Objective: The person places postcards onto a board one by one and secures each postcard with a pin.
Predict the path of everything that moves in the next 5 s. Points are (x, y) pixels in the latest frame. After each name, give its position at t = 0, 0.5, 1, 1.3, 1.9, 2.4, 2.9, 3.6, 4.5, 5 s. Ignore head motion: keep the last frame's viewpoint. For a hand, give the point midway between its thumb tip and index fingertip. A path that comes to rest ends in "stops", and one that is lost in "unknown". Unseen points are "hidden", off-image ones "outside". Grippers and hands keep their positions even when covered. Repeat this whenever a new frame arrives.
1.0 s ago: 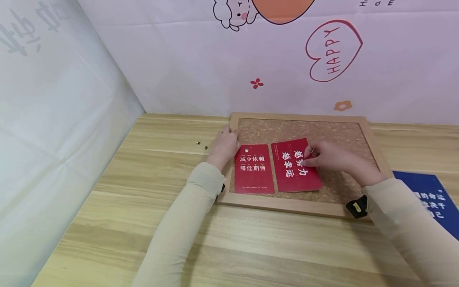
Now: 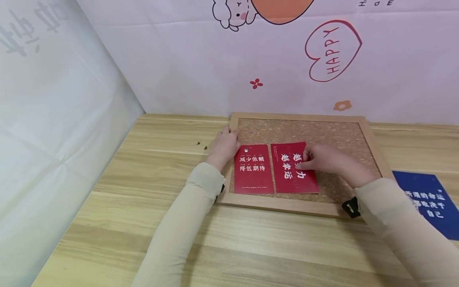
right hand: (305, 165) (306, 166) (306, 166) (306, 166) (306, 165) (304, 163) (300, 157) (297, 157) (295, 157) (293, 159)

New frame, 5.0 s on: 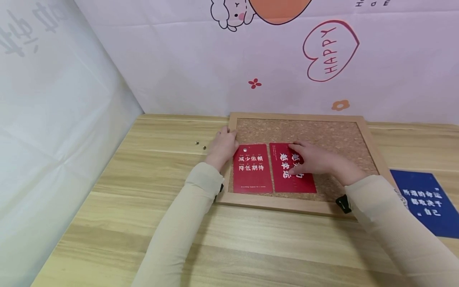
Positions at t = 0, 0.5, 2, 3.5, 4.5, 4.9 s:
left hand: (242, 135) (242, 135) (239, 133) (192, 134) (197, 140) (198, 139)

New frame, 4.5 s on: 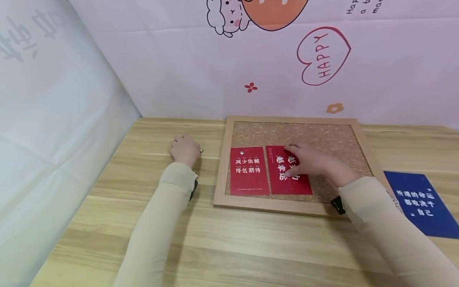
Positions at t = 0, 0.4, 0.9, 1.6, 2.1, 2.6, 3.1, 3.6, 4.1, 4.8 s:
left hand: (194, 142) (195, 141) (196, 142) (198, 144) (201, 147) (202, 149) (200, 145) (201, 139) (210, 132) (234, 131)

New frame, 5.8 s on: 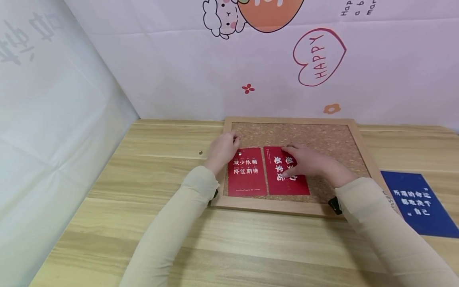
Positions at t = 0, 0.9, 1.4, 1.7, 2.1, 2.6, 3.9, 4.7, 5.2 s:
left hand: (244, 139) (247, 136) (267, 142) (275, 144) (284, 147) (287, 151) stops

